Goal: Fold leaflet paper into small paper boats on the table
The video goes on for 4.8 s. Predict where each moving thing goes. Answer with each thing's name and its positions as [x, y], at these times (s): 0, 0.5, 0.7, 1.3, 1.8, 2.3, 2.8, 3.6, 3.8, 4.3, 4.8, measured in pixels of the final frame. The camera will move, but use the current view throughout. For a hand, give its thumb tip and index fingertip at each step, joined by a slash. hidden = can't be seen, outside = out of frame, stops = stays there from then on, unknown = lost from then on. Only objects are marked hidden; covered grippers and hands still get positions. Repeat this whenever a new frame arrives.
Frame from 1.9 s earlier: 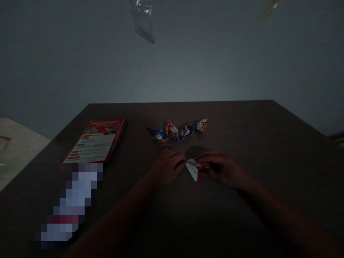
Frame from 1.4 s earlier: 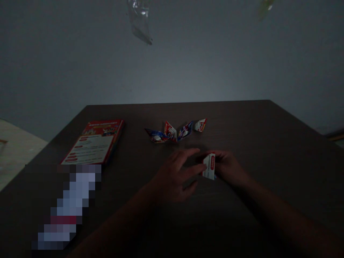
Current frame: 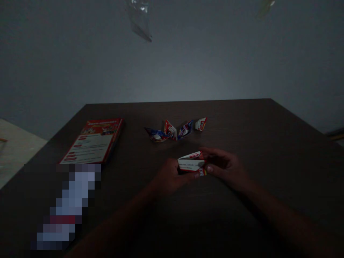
red and white folded leaflet: [193, 164] [193, 167] [193, 171] [193, 176] [191, 174] [191, 175] [191, 176] [193, 183] [193, 181] [193, 172] [197, 162]
left hand: [200, 176]/[198, 172] [204, 173]/[204, 164] [202, 171]/[203, 165] [201, 174]/[200, 175] [200, 172]/[199, 176] [200, 173]/[198, 176] [200, 175]/[195, 180] [201, 184]/[192, 186] [203, 180]/[190, 183] [196, 171]/[196, 169] [187, 162]/[185, 165]
right hand: [205, 168]/[199, 151] [202, 164]/[201, 156] [203, 164]/[201, 157] [205, 164]/[202, 165] [208, 160]/[204, 161] [203, 164]/[204, 169] [203, 166]/[204, 172] [203, 174]/[214, 184] [202, 174]/[214, 183] [205, 164]/[214, 176] [210, 157]/[217, 168]

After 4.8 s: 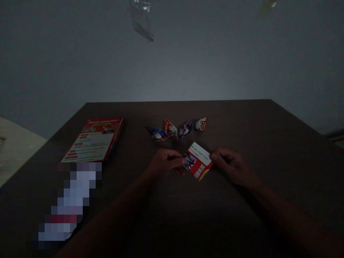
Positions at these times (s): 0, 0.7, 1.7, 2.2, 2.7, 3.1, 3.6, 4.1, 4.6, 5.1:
red and white folded leaflet: [198, 161] [199, 161] [194, 184] [195, 183] [196, 181] [196, 178] [197, 176] [193, 153] [193, 154] [197, 152]
left hand: [188, 161]/[186, 164] [191, 166]/[190, 162] [205, 180]/[202, 163] [204, 177]/[198, 160] [193, 167]/[187, 152] [190, 164]/[181, 151] [188, 160]/[183, 151] [202, 171]/[203, 162] [199, 167]/[202, 164] [197, 165]/[199, 163]
right hand: [211, 156]/[218, 167] [212, 157]/[217, 167] [205, 181]/[214, 187] [205, 178]/[217, 184] [208, 174]/[219, 181] [208, 172]/[217, 180] [208, 169]/[215, 177] [203, 156]/[207, 168] [202, 154]/[206, 166] [208, 149]/[212, 159]

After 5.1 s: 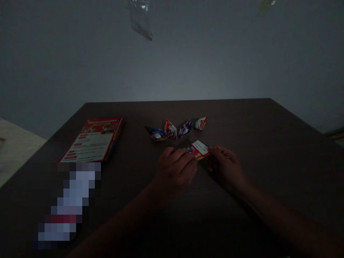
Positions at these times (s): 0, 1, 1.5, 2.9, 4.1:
red and white folded leaflet: [196, 151] [186, 152] [184, 153] [193, 170] [196, 171]
left hand: [196, 164]/[199, 163] [195, 157]/[194, 155] [196, 160]/[193, 160] [199, 180]/[188, 179] [203, 184]/[197, 182]
right hand: [208, 148]/[212, 158] [201, 159]/[200, 168] [199, 162]/[196, 169] [203, 169]/[198, 169] [203, 165]/[202, 169]

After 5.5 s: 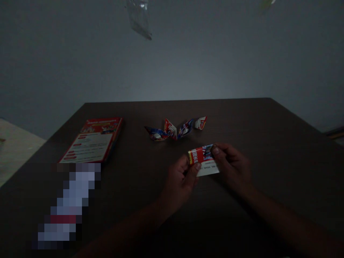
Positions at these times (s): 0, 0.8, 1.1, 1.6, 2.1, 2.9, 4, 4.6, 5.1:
red and white folded leaflet: [204, 160] [209, 165] [206, 163] [190, 156] [197, 168] [200, 170] stops
left hand: [202, 164]/[202, 163] [206, 171]/[206, 171] [204, 167]/[204, 167] [188, 153]/[188, 155] [200, 165]/[197, 168] [199, 165]/[196, 169] stops
right hand: [213, 150]/[209, 150] [220, 150]/[215, 152] [218, 150]/[214, 152] [206, 160]/[206, 166] [205, 158]/[201, 158] [212, 154]/[203, 154] [209, 156]/[205, 157] [208, 157]/[202, 156] [209, 156]/[203, 159]

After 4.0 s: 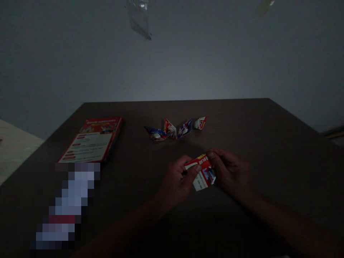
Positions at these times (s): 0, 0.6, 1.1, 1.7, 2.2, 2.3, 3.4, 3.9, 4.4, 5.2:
red and white folded leaflet: [201, 172] [199, 171] [201, 171] [190, 164] [197, 179] [198, 179] [188, 160] [190, 156] [196, 158] [200, 161]
left hand: [201, 167]/[198, 171] [200, 166]/[196, 170] [201, 166]/[197, 171] [194, 159]/[193, 161] [204, 172]/[198, 177] [205, 172]/[198, 177] [189, 154]/[189, 155] [186, 154]/[185, 158] [190, 160]/[187, 149] [194, 178]/[199, 166]
right hand: [209, 156]/[205, 157] [209, 157]/[202, 156] [209, 156]/[203, 159] [205, 162]/[206, 170] [201, 164]/[197, 166] [201, 164]/[197, 166] [195, 163]/[199, 164] [198, 160]/[198, 150] [204, 151]/[206, 141] [203, 152]/[205, 146]

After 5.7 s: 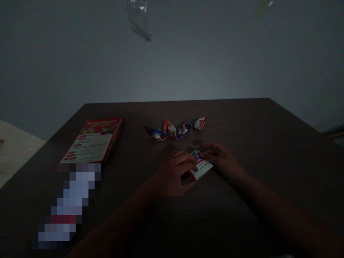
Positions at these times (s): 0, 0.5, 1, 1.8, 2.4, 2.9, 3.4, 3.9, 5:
left hand: [196, 182]/[200, 173] [200, 180]/[200, 176] [196, 172]/[196, 170] [188, 167]/[187, 166] [185, 163]/[182, 164] [185, 160]/[181, 163] [188, 164]/[184, 163] [190, 164]/[187, 164] [187, 161]/[183, 164]
right hand: [200, 155]/[201, 147] [198, 160]/[196, 153] [201, 173]/[196, 168] [202, 168]/[197, 166] [201, 163]/[201, 167] [200, 159]/[202, 163] [199, 161]/[201, 163] [197, 165]/[198, 165] [194, 158]/[199, 163]

